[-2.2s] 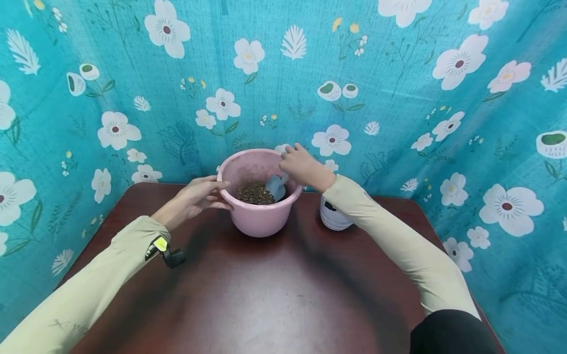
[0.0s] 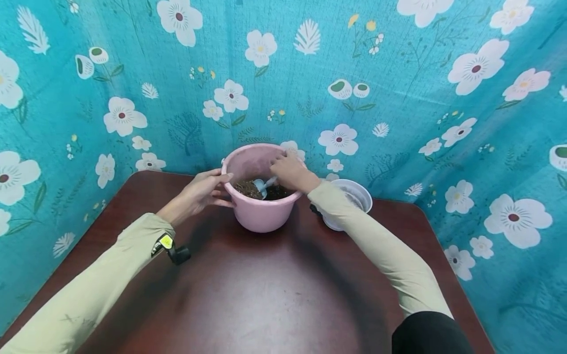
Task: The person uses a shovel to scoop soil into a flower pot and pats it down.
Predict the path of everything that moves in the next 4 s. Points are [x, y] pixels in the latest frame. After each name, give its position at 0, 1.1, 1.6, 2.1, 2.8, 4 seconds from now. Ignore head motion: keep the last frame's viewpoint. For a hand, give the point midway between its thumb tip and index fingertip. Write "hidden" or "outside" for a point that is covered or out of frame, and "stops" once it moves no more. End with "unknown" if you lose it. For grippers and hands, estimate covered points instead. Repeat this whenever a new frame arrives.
small light blue shovel: [265, 185] [268, 177] [286, 167] [307, 166] [353, 167] [377, 183]
right hand: [279, 179] [281, 176] [303, 167] [324, 168] [374, 173] [400, 177]

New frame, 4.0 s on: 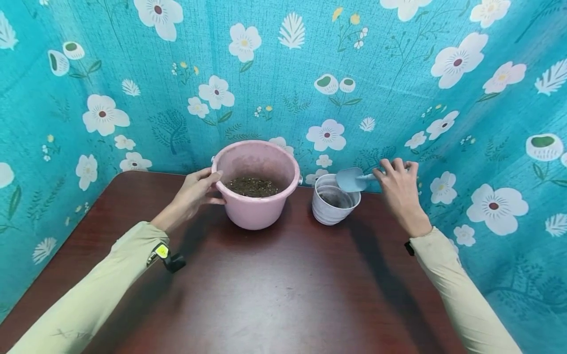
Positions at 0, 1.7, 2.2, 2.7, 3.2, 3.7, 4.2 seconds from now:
small light blue shovel: [364, 178] [270, 185] [271, 184] [265, 188] [256, 183] [254, 186] [260, 172]
right hand: [387, 171] [279, 175] [278, 179] [274, 184] [264, 182] [263, 183] [272, 170]

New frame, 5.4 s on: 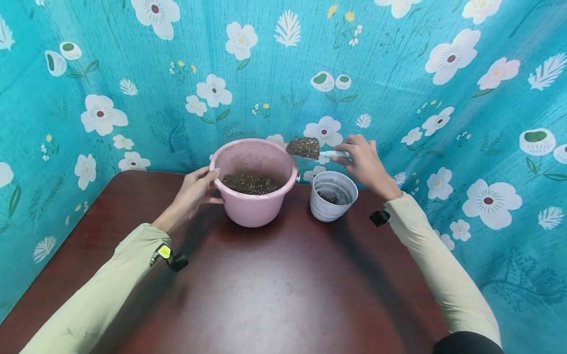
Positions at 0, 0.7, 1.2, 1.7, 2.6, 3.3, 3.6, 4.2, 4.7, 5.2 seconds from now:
small light blue shovel: [322, 154] [358, 175] [358, 167] [332, 143] [264, 176] [261, 179] [259, 179] [251, 185] stops
right hand: [338, 155] [378, 169] [376, 157] [352, 137] [273, 161] [272, 164] [267, 167] [260, 180] stops

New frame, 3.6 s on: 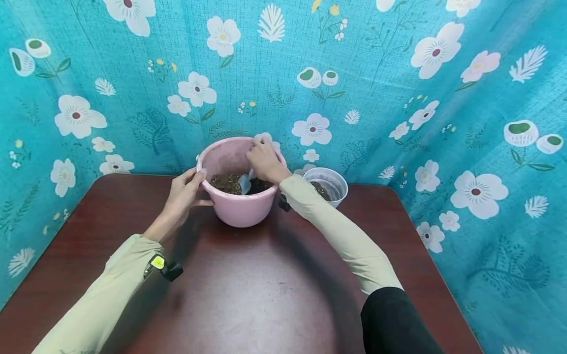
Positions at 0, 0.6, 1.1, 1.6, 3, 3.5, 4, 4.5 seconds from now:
small light blue shovel: [248, 179] [239, 186] [240, 188] [238, 185] [268, 153] [294, 147] [330, 148] [349, 169]
right hand: [256, 166] [249, 180] [251, 179] [252, 177] [287, 150] [315, 146] [352, 149] [370, 168]

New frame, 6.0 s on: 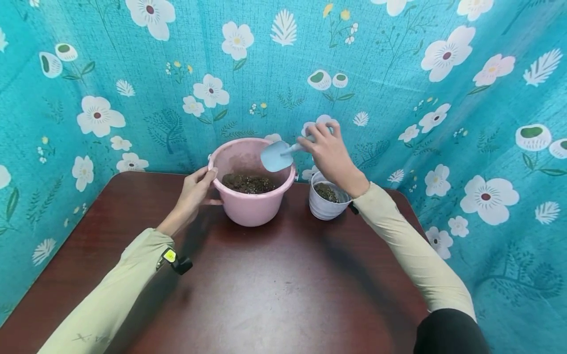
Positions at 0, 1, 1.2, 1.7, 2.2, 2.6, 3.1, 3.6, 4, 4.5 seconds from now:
small light blue shovel: [289, 151] [256, 175] [252, 176] [248, 178] [247, 181] [247, 181] [249, 171] [260, 163] [272, 159] [283, 154]
right hand: [306, 143] [272, 157] [263, 164] [258, 171] [258, 175] [256, 173] [260, 167] [276, 162] [288, 159] [300, 153]

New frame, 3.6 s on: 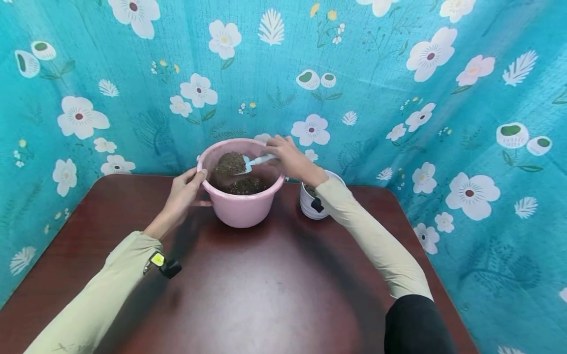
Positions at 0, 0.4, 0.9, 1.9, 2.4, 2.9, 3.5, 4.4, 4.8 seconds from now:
small light blue shovel: [250, 163] [262, 159] [273, 154] [346, 165] [350, 173] [351, 167] [332, 156] [262, 170] [252, 188]
right hand: [266, 162] [278, 159] [289, 153] [364, 166] [367, 171] [370, 160] [351, 153] [266, 158] [261, 178]

